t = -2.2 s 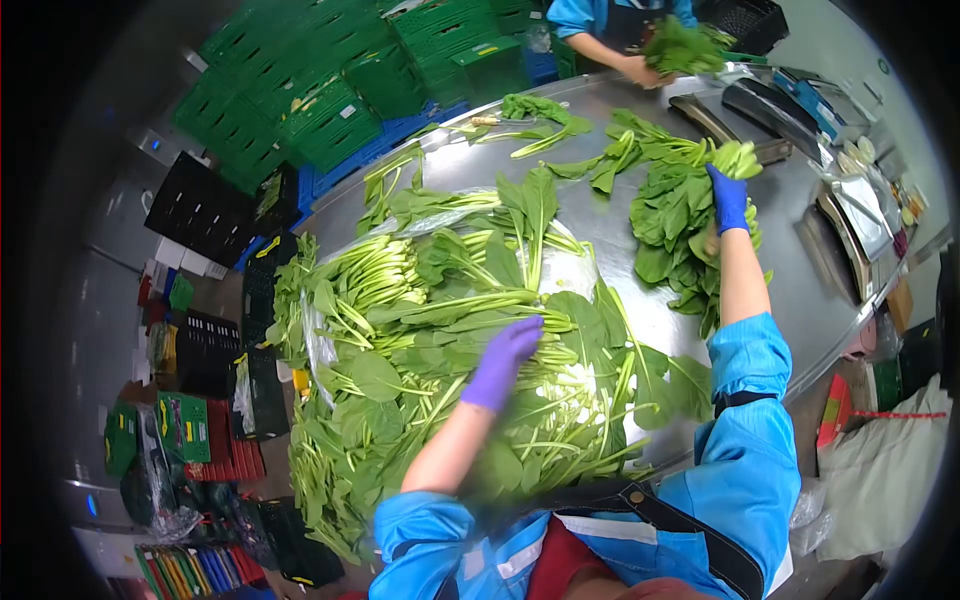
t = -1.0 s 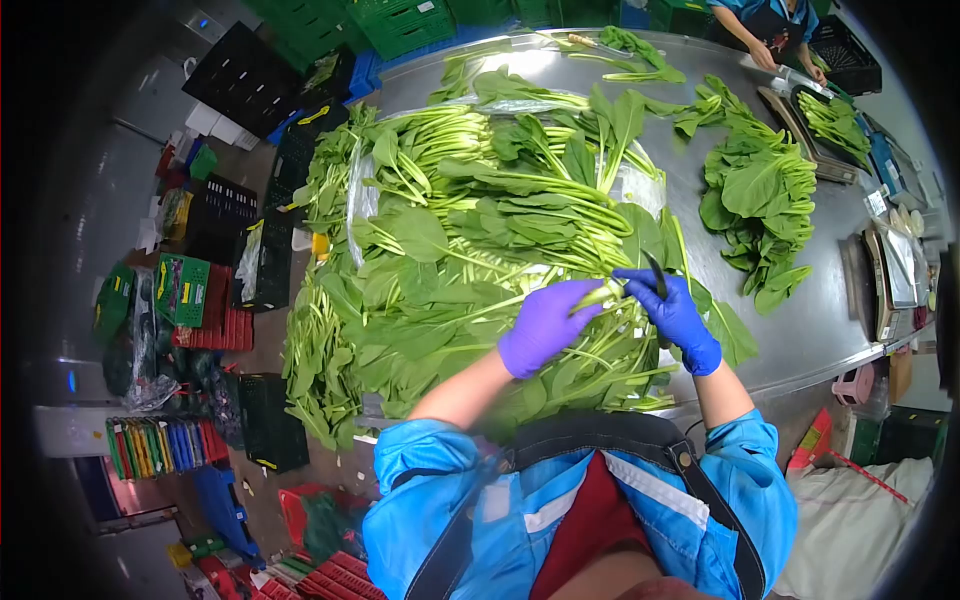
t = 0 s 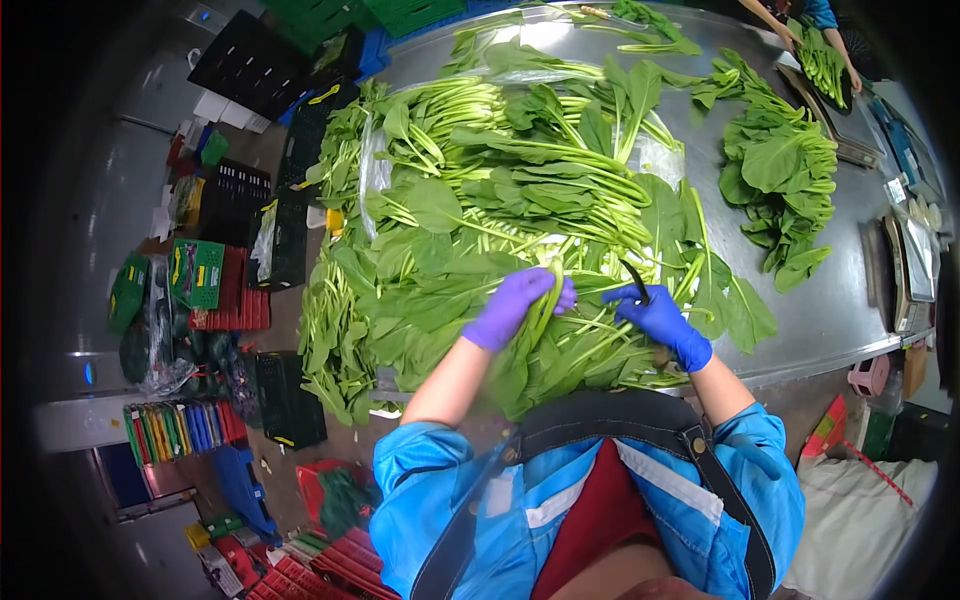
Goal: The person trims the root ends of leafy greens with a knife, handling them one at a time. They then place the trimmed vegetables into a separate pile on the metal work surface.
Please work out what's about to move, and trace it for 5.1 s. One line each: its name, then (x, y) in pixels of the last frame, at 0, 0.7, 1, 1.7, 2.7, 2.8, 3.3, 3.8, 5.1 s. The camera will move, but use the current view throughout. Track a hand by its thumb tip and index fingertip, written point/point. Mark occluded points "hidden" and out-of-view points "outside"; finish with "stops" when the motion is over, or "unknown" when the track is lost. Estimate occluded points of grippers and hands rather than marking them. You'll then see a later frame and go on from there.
curved knife with wooden handle: (643, 295) (661, 273) (642, 291) (631, 250) (629, 273) (622, 270) (626, 259) (632, 232) (642, 258)
bunch of leafy greens: (528, 337) (552, 304) (546, 328) (501, 244) (538, 320) (542, 322) (530, 319) (509, 282) (543, 324)
left hand: (557, 281)/(572, 286) (611, 289)/(629, 265) (601, 289)/(593, 273) (462, 192)/(478, 174) (597, 279)/(585, 253) (597, 285)/(591, 263) (574, 276)/(565, 260) (503, 209)/(511, 200) (594, 289)/(590, 267)
right hand: (621, 309)/(610, 295) (637, 293)/(629, 282) (631, 289)/(625, 268) (622, 259)/(630, 243) (620, 268)/(611, 243) (614, 268)/(600, 248) (588, 271)/(585, 264) (628, 241)/(634, 232) (607, 268)/(600, 245)

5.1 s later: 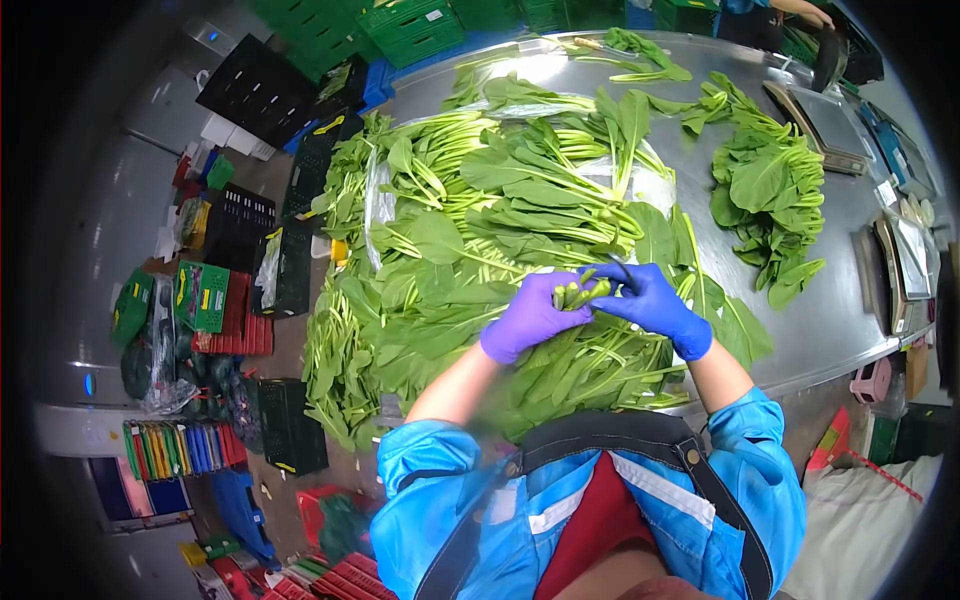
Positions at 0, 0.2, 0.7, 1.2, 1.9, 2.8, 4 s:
curved knife with wooden handle: (631, 282) (646, 276) (635, 266) (653, 231) (623, 291) (624, 276) (629, 251)
bunch of leafy greens: (540, 348) (508, 340) (518, 331) (517, 334) (552, 353) (504, 342) (507, 337)
left hand: (588, 313)/(583, 293) (543, 280)/(529, 262) (558, 303)/(565, 277) (551, 283)/(556, 265) (575, 336)/(591, 311) (539, 316)/(542, 299) (545, 289)/(553, 265)
right hand: (599, 293)/(592, 272) (610, 285)/(603, 278) (625, 272)/(615, 261) (627, 245)/(629, 238) (622, 294)/(605, 279) (594, 291)/(600, 294) (608, 260)/(609, 245)

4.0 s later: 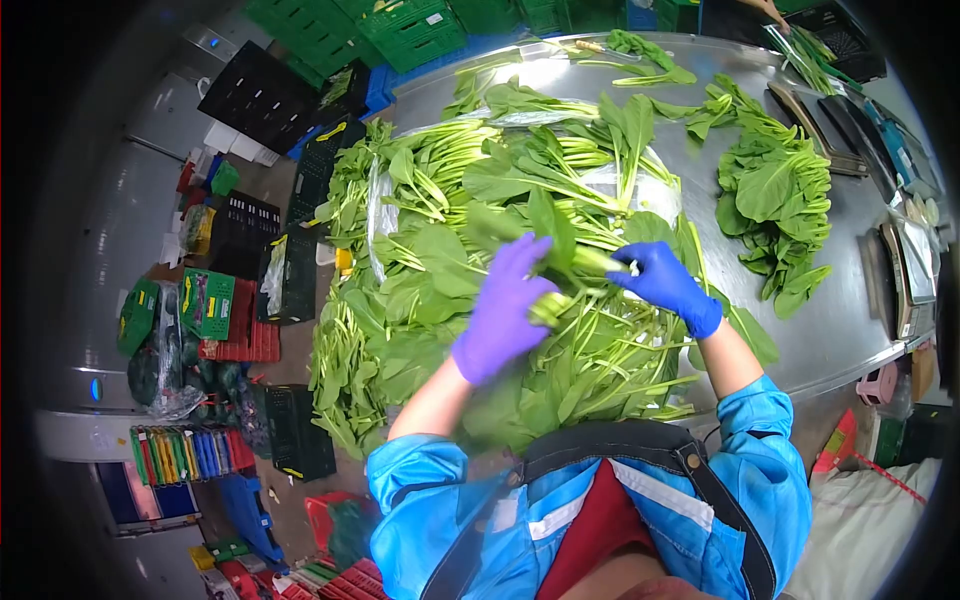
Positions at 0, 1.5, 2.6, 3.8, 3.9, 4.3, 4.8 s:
curved knife with wooden handle: (633, 268) (633, 239) (636, 277) (651, 280) (656, 284) (659, 265) (642, 290)
bunch of leafy greens: (510, 360) (505, 300) (541, 367) (530, 345) (537, 343) (564, 346) (565, 339)
left hand: (548, 311)/(555, 287) (487, 253)/(491, 222) (583, 352)/(599, 287) (559, 307)/(568, 264) (570, 306)/(582, 265) (607, 316)/(620, 285) (597, 306)/(612, 275)
right hand: (611, 279)/(613, 262) (627, 244)/(631, 239) (638, 292)/(615, 263) (659, 295)/(654, 282) (659, 295)/(656, 280) (660, 273)/(657, 257) (648, 306)/(634, 264)

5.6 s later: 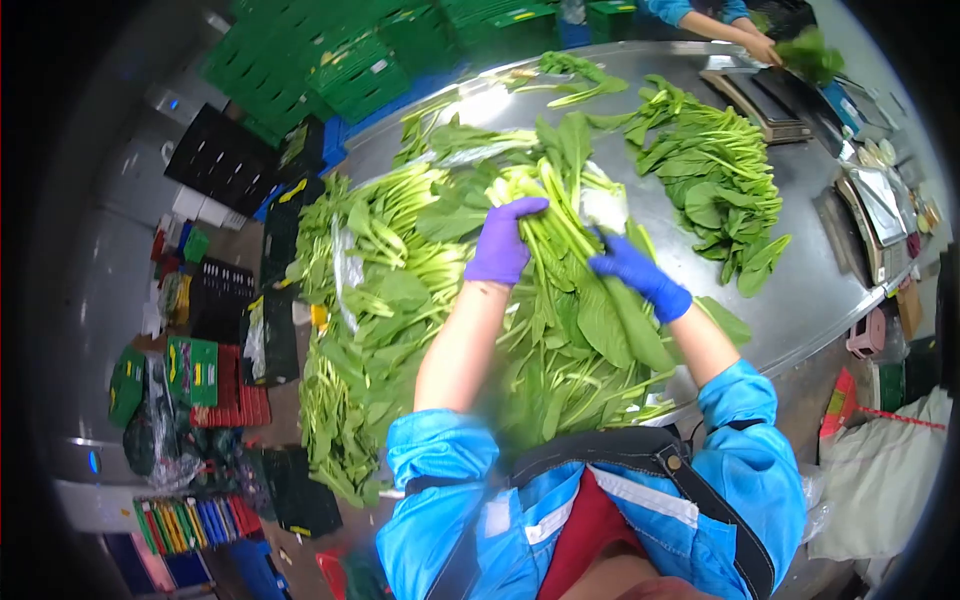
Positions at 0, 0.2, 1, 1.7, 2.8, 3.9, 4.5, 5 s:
curved knife with wooden handle: (603, 240) (611, 248) (641, 277) (609, 326) (572, 295) (575, 248) (591, 268) (567, 272)
bunch of leafy greens: (573, 262) (592, 255) (704, 170) stops
bunch of leafy greens: (462, 207) (462, 207) (462, 207) (485, 199) (504, 368) (491, 324) (515, 354) (514, 330)
left hand: (545, 205)/(554, 190) (579, 184)/(588, 175) (589, 255)/(578, 227) (550, 197)/(554, 175) (552, 339)/(536, 309) (533, 299)/(526, 264) (550, 318)/(531, 300) (539, 299)/(533, 292)
right hand: (580, 262)/(580, 227) (581, 273)/(586, 234) (620, 223)/(605, 231) (593, 334)/(567, 349) (542, 325)/(532, 302) (556, 278)/(540, 268) (558, 292)/(557, 285) (556, 304)/(559, 299)

